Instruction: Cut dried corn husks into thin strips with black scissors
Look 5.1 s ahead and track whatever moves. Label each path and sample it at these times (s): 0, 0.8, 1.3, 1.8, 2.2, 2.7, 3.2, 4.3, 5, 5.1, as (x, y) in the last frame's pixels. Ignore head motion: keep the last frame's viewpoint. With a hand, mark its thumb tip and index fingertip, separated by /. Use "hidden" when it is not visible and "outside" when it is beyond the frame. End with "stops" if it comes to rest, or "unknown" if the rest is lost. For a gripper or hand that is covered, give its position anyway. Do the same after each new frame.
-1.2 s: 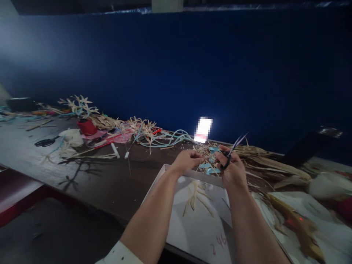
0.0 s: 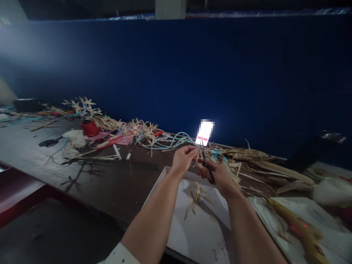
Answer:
black scissors: (205, 161) (205, 163) (224, 155) (226, 156) (224, 156) (218, 157) (204, 162) (224, 156) stops
dried corn husk piece: (197, 155) (197, 155) (207, 154) (208, 157) (210, 158) (204, 155) (197, 152) (207, 154) (207, 158) (206, 159)
left hand: (199, 149)/(199, 150) (199, 150)/(198, 155) (206, 157)/(205, 155) (211, 162)/(207, 159) (209, 163)/(208, 162) (204, 156)/(204, 157) (198, 150)/(198, 152) (207, 157)/(206, 152) (207, 158)/(208, 155) (207, 158)/(208, 155)
right hand: (199, 166)/(196, 160) (198, 170)/(196, 166) (212, 159)/(213, 150) (213, 158)/(216, 150) (211, 159)/(214, 152) (207, 158)/(207, 154) (197, 169)/(195, 164) (211, 158)/(213, 150) stops

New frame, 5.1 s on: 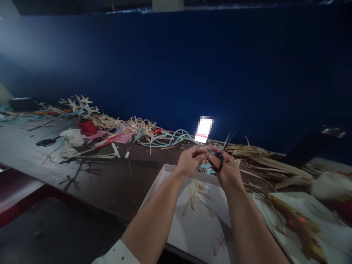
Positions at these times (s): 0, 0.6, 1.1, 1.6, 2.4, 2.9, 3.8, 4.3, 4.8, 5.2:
black scissors: (222, 152) (224, 153) (225, 153) (230, 154) (223, 152) (224, 153) (227, 153) (227, 153) (229, 156) (228, 157)
dried corn husk piece: (205, 155) (206, 156) (210, 158) (212, 160) (206, 155) (208, 157) (211, 159) (211, 160) (204, 157) (201, 161)
left hand: (206, 155)/(207, 152) (207, 157)/(204, 161) (213, 162)/(210, 161) (212, 163)/(211, 162) (208, 155)/(204, 160) (210, 156)/(208, 163) (212, 161)/(208, 162) (212, 161)/(208, 163) (207, 158)/(205, 160) (200, 162)/(197, 165)
right hand: (210, 156)/(211, 148) (211, 155)/(212, 148) (214, 153)/(213, 150) (218, 153)/(218, 150) (211, 156)/(212, 149) (213, 154)/(213, 148) (215, 154)/(215, 149) (217, 153)/(217, 149) (219, 152)/(219, 150) (217, 154)/(218, 152)

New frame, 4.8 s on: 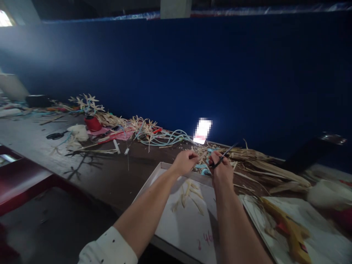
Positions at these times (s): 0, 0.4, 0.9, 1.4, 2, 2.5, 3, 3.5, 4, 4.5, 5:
black scissors: (222, 157) (221, 158) (218, 159) (217, 157) (217, 157) (218, 157) (217, 156) (217, 154) stops
dried corn husk piece: (198, 157) (194, 160) (176, 179) (183, 199) (181, 198) (185, 192) (187, 183) (195, 157) (197, 158) (199, 158) (199, 156)
left hand: (200, 158)/(199, 160) (192, 161)/(190, 164) (175, 180)/(175, 179) (184, 200)/(179, 200) (179, 197)/(177, 197) (181, 187)/(180, 187) (183, 179)/(184, 179) (197, 156)/(195, 155) (201, 160)/(198, 160) (201, 160)/(199, 162) (201, 157)/(198, 159)
right hand: (212, 152)/(214, 151) (210, 154)/(213, 153) (208, 154)/(211, 153) (207, 154)/(209, 153) (207, 154)/(209, 152) (207, 154)/(208, 153) (206, 154)/(208, 152) (206, 154)/(209, 151) (201, 157)/(204, 150) stops

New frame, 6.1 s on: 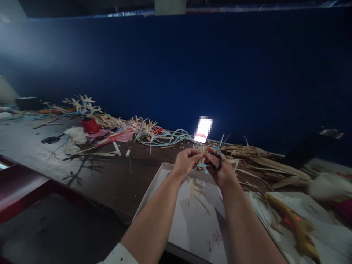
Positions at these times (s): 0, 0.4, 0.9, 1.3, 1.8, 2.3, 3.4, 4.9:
black scissors: (218, 152) (209, 155) (202, 157) (196, 161) (194, 162) (194, 163) (194, 163) (198, 161)
dried corn husk piece: (202, 152) (193, 147) (190, 145) (189, 144) (187, 143) (187, 144) (187, 145) (191, 146)
left hand: (203, 154)/(201, 155) (193, 146)/(193, 146) (191, 145)/(191, 145) (189, 144)/(189, 144) (188, 143)/(188, 144) (188, 144)/(187, 145) (186, 145)/(187, 146) (192, 148)/(193, 150)
right hand: (208, 154)/(208, 148) (201, 158)/(199, 154) (195, 162)/(193, 157) (190, 166)/(187, 162) (188, 169)/(185, 162) (187, 169)/(185, 164) (188, 169)/(185, 165) (191, 167)/(188, 164)

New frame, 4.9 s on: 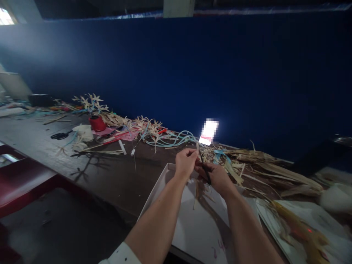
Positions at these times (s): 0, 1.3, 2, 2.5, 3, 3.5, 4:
black scissors: (203, 164) (226, 156) (220, 157) (208, 162) (203, 163) stops
dried corn husk piece: (197, 148) (210, 160) (206, 153) (200, 151) (197, 148) stops
left hand: (198, 151)/(199, 153) (212, 162)/(210, 163) (205, 154)/(204, 154) (201, 151)/(200, 153) (197, 150)/(197, 152) stops
right hand: (197, 170)/(193, 166) (215, 158)/(217, 148) (208, 159)/(209, 150) (200, 167)/(197, 163) (197, 170)/(194, 164) stops

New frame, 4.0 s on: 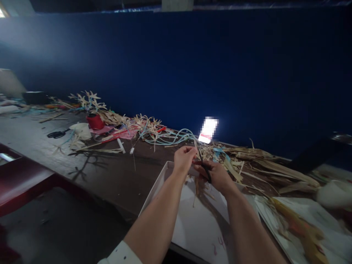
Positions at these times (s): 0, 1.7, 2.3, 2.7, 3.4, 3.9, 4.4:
black scissors: (202, 162) hidden (229, 154) (229, 154) (206, 162) stops
dried corn husk piece: (196, 146) (213, 159) (212, 157) (214, 156) (199, 150) stops
left hand: (197, 148)/(196, 150) (213, 162)/(212, 161) (214, 158)/(212, 160) (215, 157)/(212, 160) (199, 149)/(197, 152) stops

